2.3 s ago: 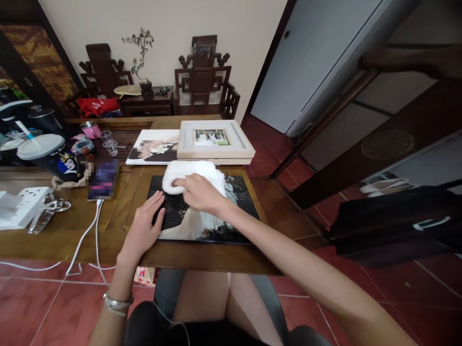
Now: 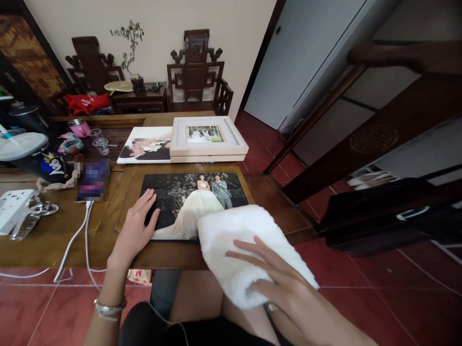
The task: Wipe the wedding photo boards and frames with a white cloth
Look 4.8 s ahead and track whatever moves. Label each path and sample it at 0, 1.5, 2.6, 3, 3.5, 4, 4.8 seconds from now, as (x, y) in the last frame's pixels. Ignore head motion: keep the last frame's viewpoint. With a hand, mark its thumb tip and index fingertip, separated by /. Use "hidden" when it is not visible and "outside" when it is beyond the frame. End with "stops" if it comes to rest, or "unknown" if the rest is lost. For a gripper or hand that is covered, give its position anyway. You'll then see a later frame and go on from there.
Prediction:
white fluffy cloth: (247, 250) (213, 172) (207, 172) (209, 236) (199, 173) (202, 235) (197, 235)
right hand: (270, 293)/(249, 302) (214, 189)/(195, 184) (205, 188)/(188, 181) (218, 274)/(189, 267) (195, 188)/(180, 182) (207, 275)/(180, 268) (198, 280)/(176, 270)

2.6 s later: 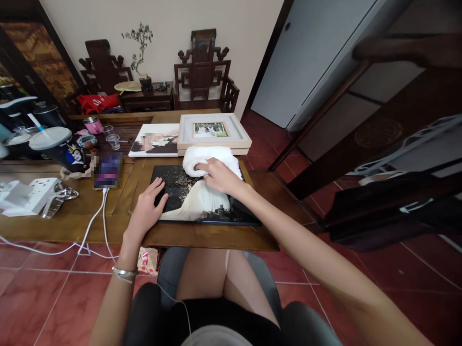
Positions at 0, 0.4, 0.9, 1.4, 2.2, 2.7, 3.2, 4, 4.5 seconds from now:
white fluffy cloth: (212, 162) (213, 217) (204, 163) (207, 216) (202, 216) (194, 164) (206, 226) (192, 212) (180, 167)
left hand: (167, 194)/(167, 184) (167, 194)/(167, 183) (167, 194)/(167, 184) (165, 193)/(168, 183) (162, 194)/(168, 183) (162, 194)/(168, 183) (162, 194)/(168, 183) (145, 188)/(155, 173) (166, 194)/(169, 184)
right hand: (210, 177)/(194, 171) (220, 248)/(195, 243) (201, 177)/(186, 172) (211, 249)/(187, 243) (203, 252)/(183, 244) (188, 176)/(176, 174) (213, 261)/(190, 257) (197, 246)/(179, 244) (175, 176)/(163, 177)

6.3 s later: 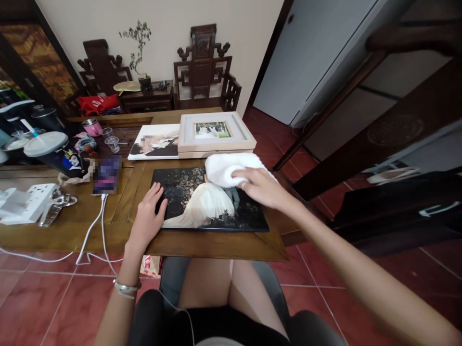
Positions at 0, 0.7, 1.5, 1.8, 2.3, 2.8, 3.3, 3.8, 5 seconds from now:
white fluffy cloth: (237, 170) (234, 177) (244, 225) (222, 169) (234, 221) (212, 168) (221, 227) (201, 166) (196, 193)
right hand: (243, 184)/(231, 186) (242, 202)/(226, 200) (257, 262)/(234, 260) (221, 184)/(208, 182) (242, 255)/(217, 251) (207, 185)/(194, 181) (228, 266)/(201, 258) (195, 178)/(184, 175) (191, 219)/(178, 213)

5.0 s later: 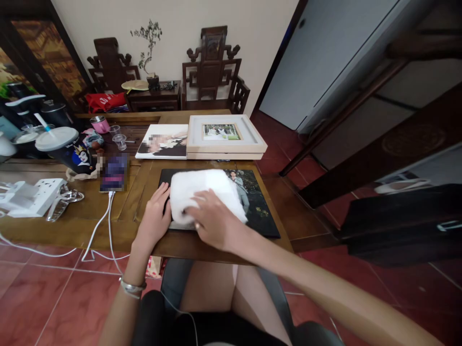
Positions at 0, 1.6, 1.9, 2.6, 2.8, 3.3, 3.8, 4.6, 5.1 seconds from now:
white fluffy cloth: (205, 195) (197, 171) (179, 170) (257, 220) (251, 183) (253, 186) (255, 202) (258, 244) (225, 166)
right hand: (199, 221)/(186, 215) (196, 181)/(181, 181) (176, 180)/(163, 180) (271, 251)/(252, 255) (255, 199)/(242, 200) (256, 205)/(240, 203) (262, 227)/(246, 229) (275, 289)/(255, 291) (219, 177)/(208, 176)

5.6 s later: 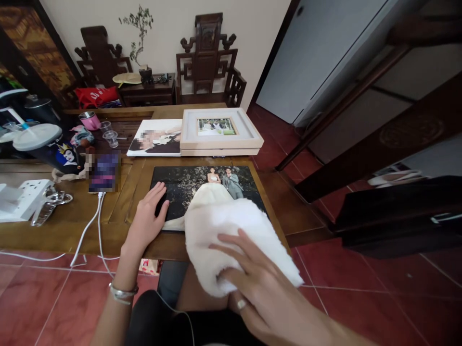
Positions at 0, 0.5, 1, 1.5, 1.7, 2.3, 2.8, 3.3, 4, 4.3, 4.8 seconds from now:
white fluffy cloth: (235, 242) (212, 165) (219, 239) (200, 165) (201, 182) (204, 191) (189, 223) (197, 167) (235, 163) (256, 201) (244, 171)
left hand: (169, 201)/(170, 188) (168, 202)/(171, 188) (168, 201)/(171, 188) (168, 202)/(170, 188) (168, 202)/(170, 188) (166, 199)/(170, 187) (137, 198)/(149, 175) (167, 201)/(169, 190) stops
right hand: (243, 294)/(218, 287) (204, 176)/(193, 174) (223, 288)/(204, 283) (191, 177)/(180, 175) (193, 200)/(182, 194) (196, 210)/(183, 204) (192, 268)/(176, 263) (189, 177)/(178, 177) (236, 170)/(227, 173) (261, 224)/(244, 225) (244, 183)/(233, 185)

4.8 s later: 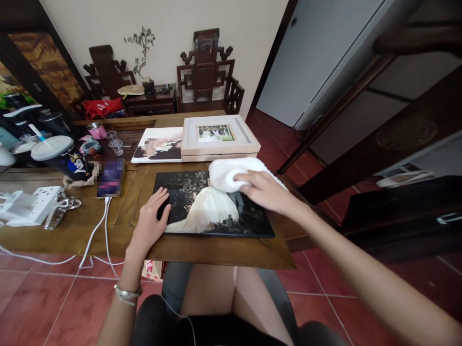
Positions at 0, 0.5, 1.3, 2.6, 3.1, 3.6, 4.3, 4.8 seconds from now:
white fluffy cloth: (242, 175) (255, 211) (236, 171) (229, 237) (206, 168) (211, 233) (198, 194) (219, 199)
right hand: (243, 186)/(233, 188) (259, 240)/(241, 236) (232, 183)/(222, 183) (235, 282)/(211, 274) (198, 178)/(190, 177) (212, 279)/(191, 269) (191, 217)/(181, 213) (213, 220)/(200, 215)

